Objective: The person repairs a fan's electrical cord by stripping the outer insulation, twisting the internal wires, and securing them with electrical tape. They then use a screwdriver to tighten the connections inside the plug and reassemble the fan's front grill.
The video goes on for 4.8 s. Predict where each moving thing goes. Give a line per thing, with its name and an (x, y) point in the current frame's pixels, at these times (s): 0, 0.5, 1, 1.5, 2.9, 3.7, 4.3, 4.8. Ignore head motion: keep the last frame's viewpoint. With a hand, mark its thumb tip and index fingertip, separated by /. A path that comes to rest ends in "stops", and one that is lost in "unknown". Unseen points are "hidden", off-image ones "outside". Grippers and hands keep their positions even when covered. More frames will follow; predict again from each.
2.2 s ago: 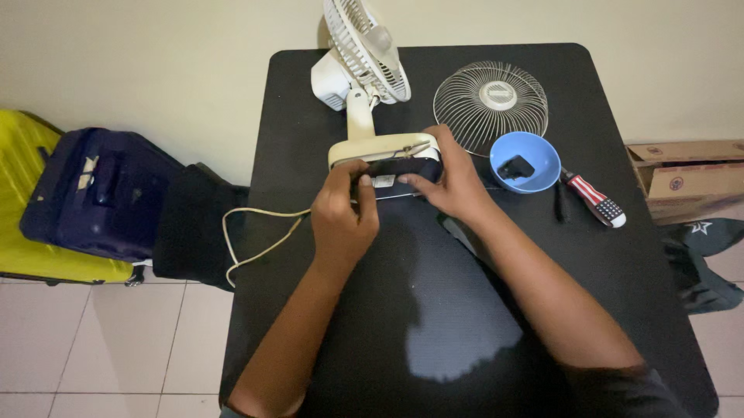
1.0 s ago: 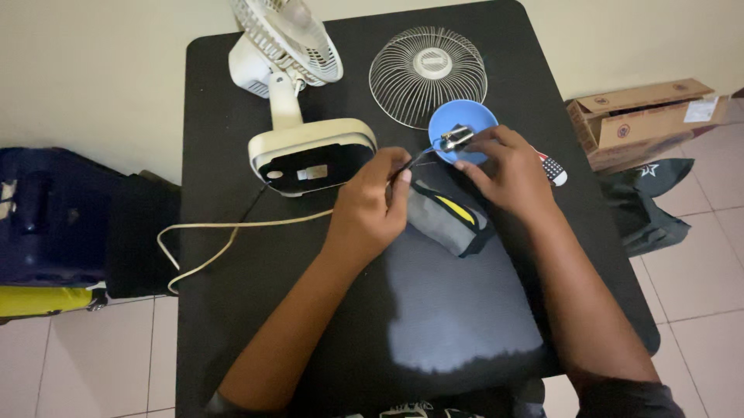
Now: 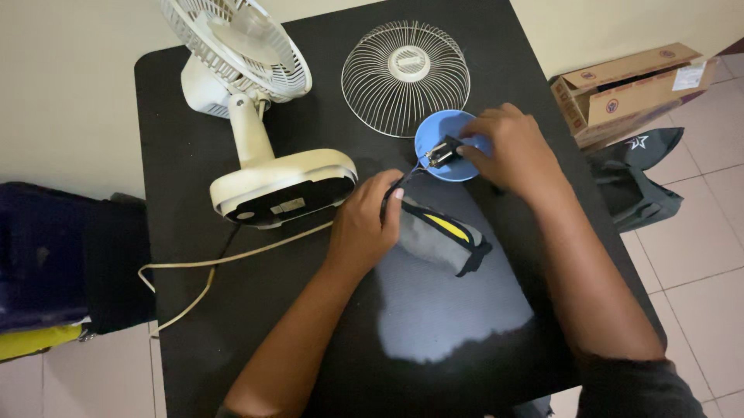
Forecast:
cream power cord with bare plug pins: (273, 245) (271, 245) (269, 247) (265, 257) (251, 269) (249, 268) (244, 273) (242, 271)
black plug casing half: (448, 150) (453, 144) (468, 133) (465, 152) (442, 180) (429, 183) (431, 176) (429, 184)
left hand: (398, 192)/(397, 175) (396, 192)/(395, 174) (397, 194)/(394, 177) (403, 199)/(403, 181) (401, 204)/(396, 192) (401, 208)/(394, 196) (393, 207)/(389, 189) (399, 209)/(390, 196)
right hand: (464, 153)/(465, 136) (458, 161)/(454, 141) (468, 150)/(465, 116) (475, 162)/(460, 124) (448, 197)/(446, 154) (437, 203)/(428, 157) (436, 202)/(426, 157) (437, 203)/(432, 159)

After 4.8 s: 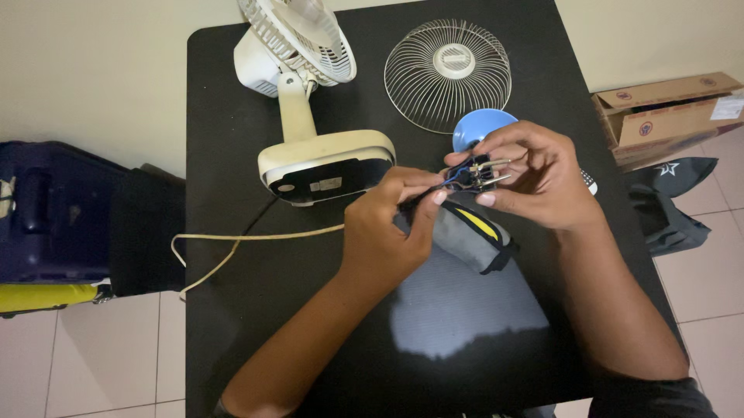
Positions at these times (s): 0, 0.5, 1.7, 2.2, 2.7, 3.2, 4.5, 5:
black plug casing half: (472, 174) (465, 180) (450, 182) (447, 180) (446, 182) (443, 180) (438, 180) (430, 186)
left hand: (443, 193)/(436, 180) (444, 192)/(430, 189) (436, 188)/(426, 183) (436, 192)/(417, 190) (435, 194)/(416, 183) (435, 197)/(418, 180) (434, 199)/(425, 182) (436, 201)/(418, 196)
right hand: (477, 194)/(479, 149) (472, 203)/(473, 158) (468, 186)/(455, 158) (464, 181)/(454, 153) (457, 195)/(448, 162) (466, 189)/(452, 150) (453, 194)/(442, 163) (444, 202)/(436, 170)

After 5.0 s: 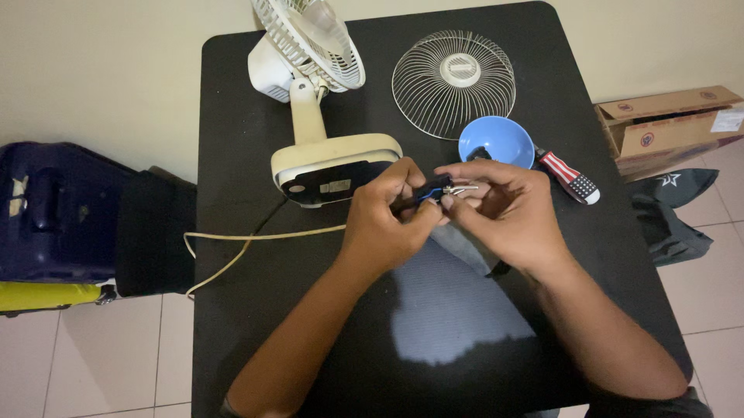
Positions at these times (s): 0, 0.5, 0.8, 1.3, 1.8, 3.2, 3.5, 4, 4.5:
left hand: (441, 203)/(424, 198) (431, 195)/(421, 186) (431, 194)/(422, 190) (441, 194)/(423, 190) (434, 186)/(427, 179) (433, 186)/(425, 178) (435, 188)/(428, 180) (433, 189)/(429, 181) (434, 192)/(431, 175)
right hand: (449, 205)/(442, 173) (449, 195)/(442, 161) (454, 185)/(440, 164) (450, 190)/(440, 173) (455, 183)/(444, 155) (472, 176)/(471, 165) (460, 176)/(465, 167) (470, 184)/(466, 171) (472, 178)/(467, 166)

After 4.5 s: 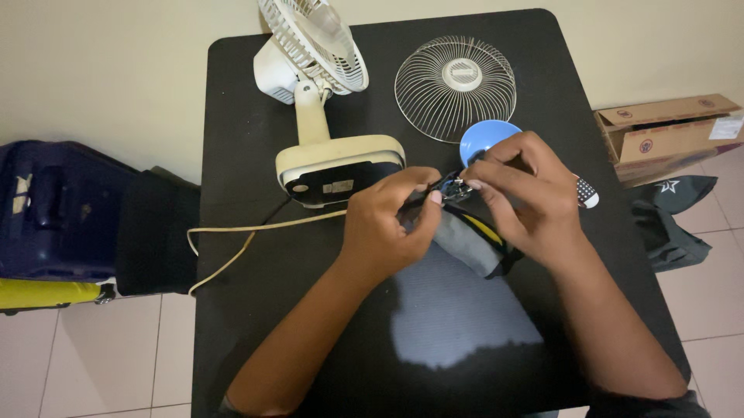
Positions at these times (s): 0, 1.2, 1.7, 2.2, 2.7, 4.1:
left hand: (437, 193)/(434, 177) (441, 187)/(441, 173) (443, 189)/(442, 173) (455, 196)/(447, 179) (450, 195)/(444, 179) (450, 202)/(448, 184)
right hand: (474, 180)/(469, 169) (476, 185)/(473, 176) (465, 192)/(462, 166) (466, 197)/(466, 177) (471, 196)/(472, 188) (469, 198)/(472, 186)

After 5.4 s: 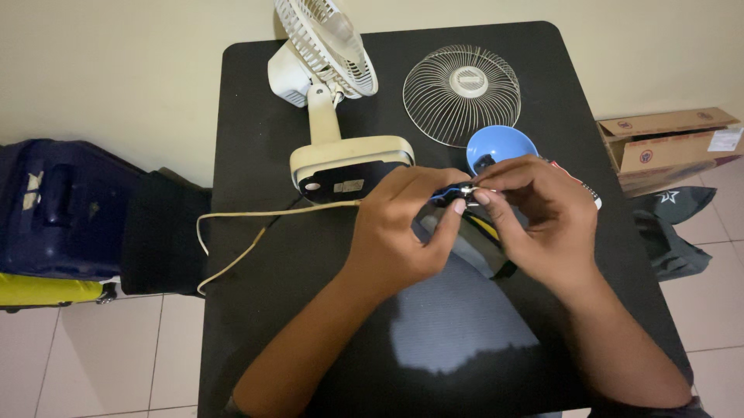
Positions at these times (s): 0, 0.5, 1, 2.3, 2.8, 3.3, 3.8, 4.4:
black plug casing half: (456, 195) (450, 199) (453, 202) (478, 198) (478, 197) (479, 197) (478, 196) (463, 192)
left hand: (460, 201)/(463, 180) (457, 203)/(458, 184) (460, 207)/(461, 189) (477, 215)/(481, 176) (474, 215)/(474, 174) (468, 212)/(476, 175) (474, 213)/(470, 170) (463, 204)/(459, 167)
right hand: (480, 196)/(485, 186) (476, 200)/(472, 193) (476, 204)/(479, 205) (505, 192)/(507, 192) (504, 187)/(503, 183) (506, 188)/(508, 184) (505, 187)/(507, 182) (497, 199)/(494, 188)

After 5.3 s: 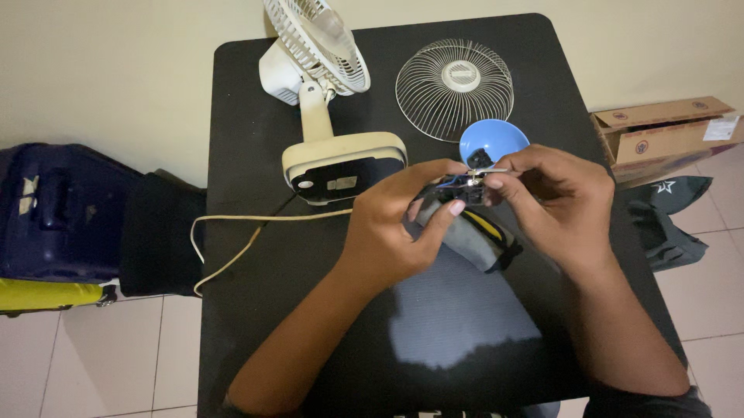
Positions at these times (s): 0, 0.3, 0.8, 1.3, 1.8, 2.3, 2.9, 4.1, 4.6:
cream power cord with bare plug pins: (293, 218) (293, 220) (291, 219) (287, 221) (285, 227) (284, 230) (288, 205) (285, 225) (286, 223)
black plug casing half: (463, 189) (466, 189) (483, 188) (456, 197) (485, 175) (480, 164) (476, 173) (467, 180) (460, 189)
left hand: (458, 203)/(458, 167) (451, 200)/(455, 166) (448, 194)/(437, 173) (436, 179)/(425, 171) (446, 185)/(445, 170) (440, 184)/(440, 173) (440, 185)/(443, 170) (441, 194)/(443, 175) (446, 198)/(438, 190)
right hand: (491, 175)/(496, 172) (497, 168)/(505, 171) (502, 163)/(500, 163) (473, 204)/(473, 170) (495, 173)/(492, 157) (491, 174)/(490, 143) (497, 185)/(491, 153) (483, 182)/(474, 161) (472, 193)/(461, 174)

